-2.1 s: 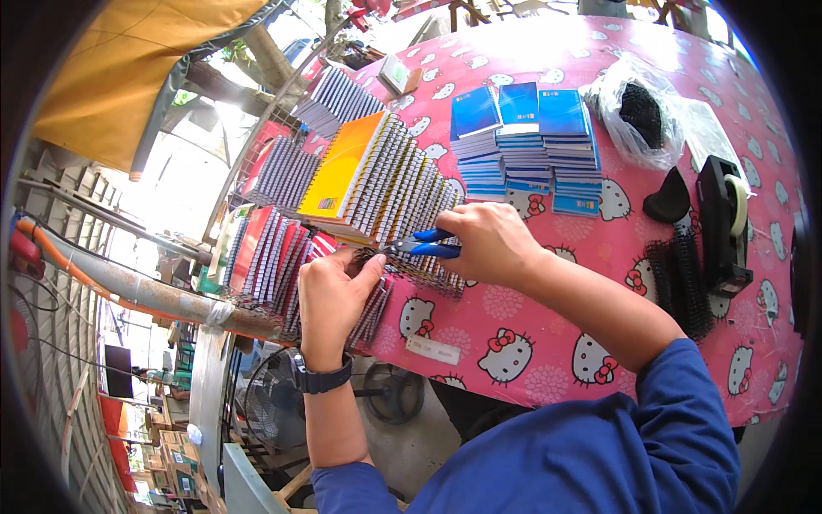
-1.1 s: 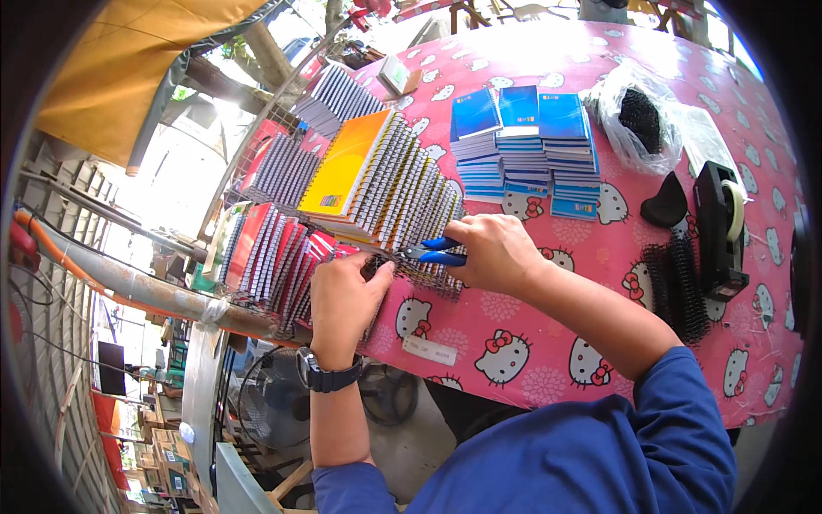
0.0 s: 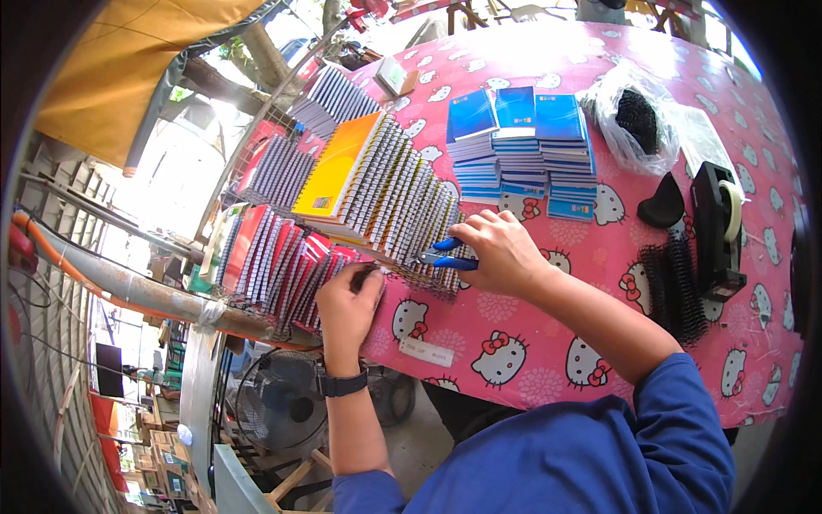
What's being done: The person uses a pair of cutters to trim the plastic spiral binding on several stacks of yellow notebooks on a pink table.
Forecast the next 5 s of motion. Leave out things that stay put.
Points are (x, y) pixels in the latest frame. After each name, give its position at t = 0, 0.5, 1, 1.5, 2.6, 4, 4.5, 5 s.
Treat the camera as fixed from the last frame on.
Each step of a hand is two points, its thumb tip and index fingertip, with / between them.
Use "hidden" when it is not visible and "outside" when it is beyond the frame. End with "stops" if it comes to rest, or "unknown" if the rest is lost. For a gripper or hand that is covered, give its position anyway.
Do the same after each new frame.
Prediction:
blue-handled cutters: (446, 256) (448, 256) (451, 259) (448, 263) (501, 279) (502, 270) stops
bunch of black spiral offcuts: (363, 276) (375, 278) (382, 280) (395, 280) hidden hidden hidden hidden
left hand: (379, 273)/(378, 270) (397, 273)/(391, 273) (402, 276)/(391, 273) (414, 275)/(403, 271) (397, 389)/(403, 384) (428, 347)/(425, 335) (656, 128)/(641, 90) (421, 314)/(404, 308)
right hand: (462, 270)/(460, 241) (463, 274)/(466, 250) (464, 277)/(468, 253) (467, 279)/(467, 257) (510, 291)/(502, 260) (505, 278)/(501, 256) (491, 284)/(489, 264) (503, 277)/(510, 256)

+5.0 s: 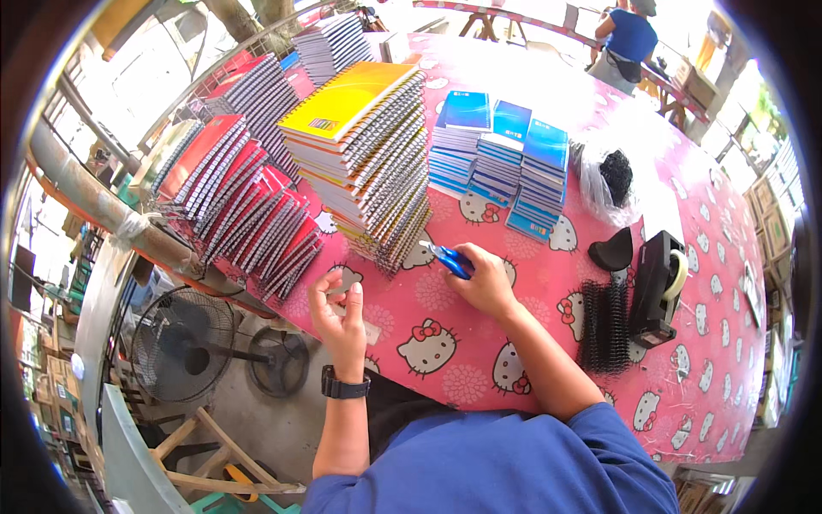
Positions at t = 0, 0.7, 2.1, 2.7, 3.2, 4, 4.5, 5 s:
blue-handled cutters: (450, 260) (428, 248) (412, 251) (419, 253) (422, 256) (422, 256) (423, 257) (416, 260)
left hand: (358, 285)/(342, 274) (380, 255)/(360, 239) (375, 254)/(363, 244) (382, 260)/(369, 251) (342, 257)/(347, 252) (376, 259)/(366, 257) (378, 262)/(369, 257) (383, 263)/(373, 260)
right hand: (446, 271)/(458, 252) (433, 266)/(438, 233) (423, 261)/(428, 240) (429, 270)/(430, 238) (432, 272)/(434, 243) (430, 267)/(437, 250) (431, 267)/(440, 248) (427, 274)/(429, 249)

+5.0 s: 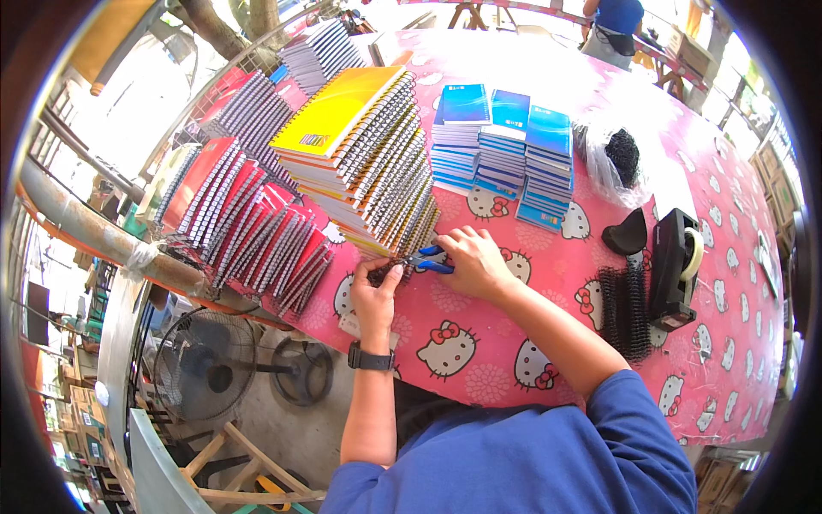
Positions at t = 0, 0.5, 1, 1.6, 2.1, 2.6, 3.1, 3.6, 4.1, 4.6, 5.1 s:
blue-handled cutters: (430, 260) (430, 263) (431, 264) (433, 265) (440, 262) (440, 267) (431, 274) (457, 250) (484, 224) (496, 229) (469, 213)
bunch of black spiral offcuts: (380, 274) (382, 275) (384, 274) (386, 277) (395, 278) (395, 279) (395, 285) (623, 148) hidden hidden hidden
left hand: (398, 266)/(388, 263) (396, 268)/(387, 262) (400, 269)/(391, 266) (403, 275)/(393, 269) (414, 276)/(396, 268) (410, 279)/(400, 273) (402, 282)/(392, 279) (629, 162)/(617, 146) (406, 225)/(355, 196) (407, 270)/(347, 245) (410, 269)/(341, 216)
right hand: (442, 273)/(443, 247) (443, 276)/(446, 257) (446, 279)/(449, 260) (452, 279)/(452, 261) (463, 269)/(456, 251) (462, 271)/(460, 260) (456, 277)/(457, 272) (448, 269)/(449, 231) (467, 231)/(478, 225) (507, 214)/(473, 216) (458, 208)/(449, 203)

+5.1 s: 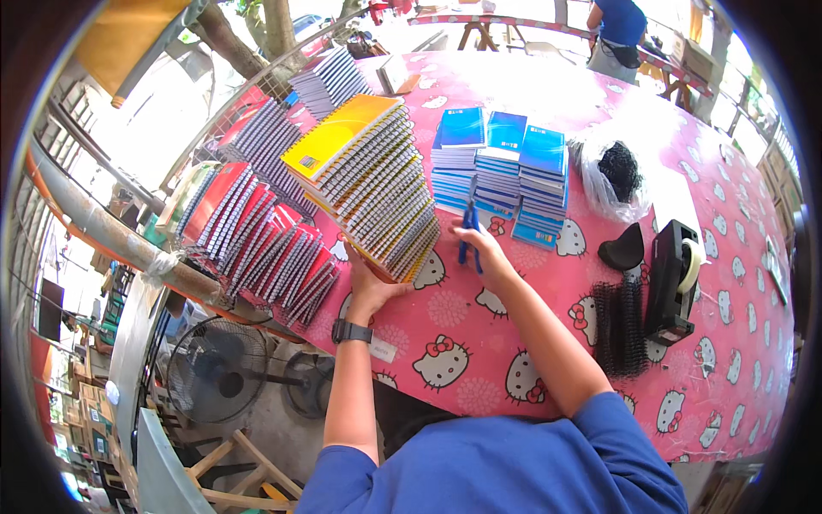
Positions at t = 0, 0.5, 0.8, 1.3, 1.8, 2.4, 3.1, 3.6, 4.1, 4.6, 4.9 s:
blue-handled cutters: (470, 233) (455, 221) (467, 240) (376, 245) (359, 242) (361, 243) (368, 246) (371, 254) (375, 253) (374, 258) (385, 257)
left hand: (414, 285)/(351, 234) (415, 295)/(350, 258) (383, 303)/(332, 256) (377, 176)/(337, 96) (374, 176)/(339, 100) (379, 173)/(345, 101) unknown
right hand: (459, 228)/(453, 223) (440, 211)/(434, 223) (460, 219)/(455, 234) (386, 271)/(377, 226) (373, 267)/(357, 225) (365, 257)/(357, 237) (374, 265)/(368, 224) (377, 275)/(374, 235) (381, 276)/(375, 229) (376, 272)/(370, 257) (396, 280)/(380, 233)

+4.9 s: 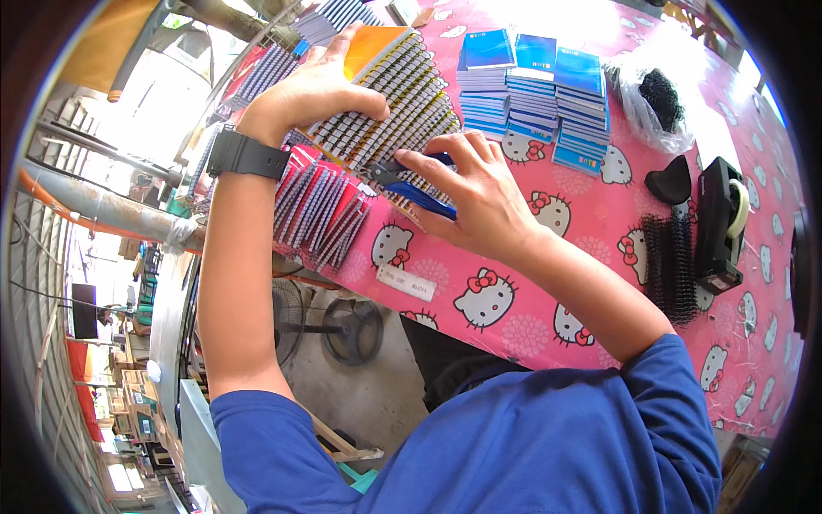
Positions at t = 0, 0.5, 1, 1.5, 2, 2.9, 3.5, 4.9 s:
blue-handled cutters: (411, 184) (415, 190) (416, 206) (416, 196) (416, 199) (425, 217) (424, 210) (431, 215)
right hand: (425, 209)/(402, 156) (417, 217)/(408, 186) (408, 205)/(402, 211) (429, 215)/(414, 172) (432, 224)/(411, 172) (423, 208)/(407, 222) (432, 230)/(419, 185) (428, 215)/(425, 222)

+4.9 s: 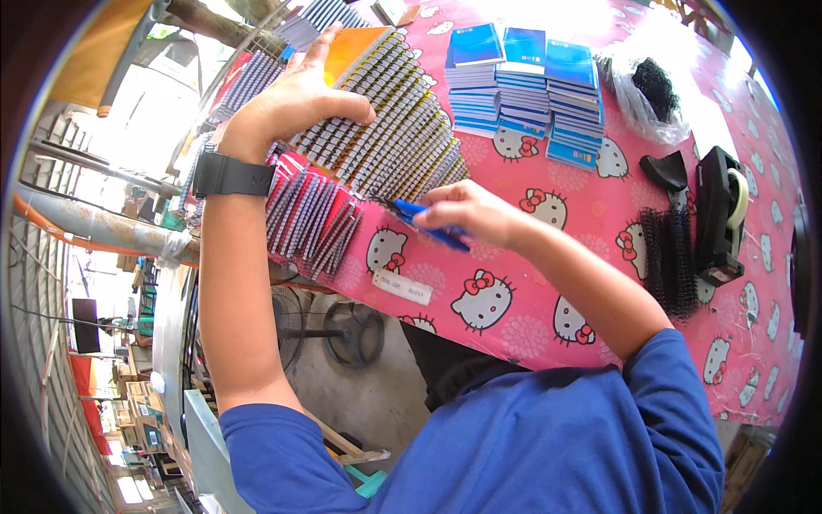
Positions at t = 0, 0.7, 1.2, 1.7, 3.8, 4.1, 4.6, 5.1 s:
blue-handled cutters: (424, 220) (428, 219) (431, 222) (426, 220) (445, 226) stops
right hand: (420, 221)/(418, 227) (429, 228)/(419, 220) (432, 231)/(424, 223) (429, 243)/(424, 216) (457, 241)/(443, 207) (452, 246)/(440, 208) (456, 246)/(443, 210) (446, 241)/(440, 221)

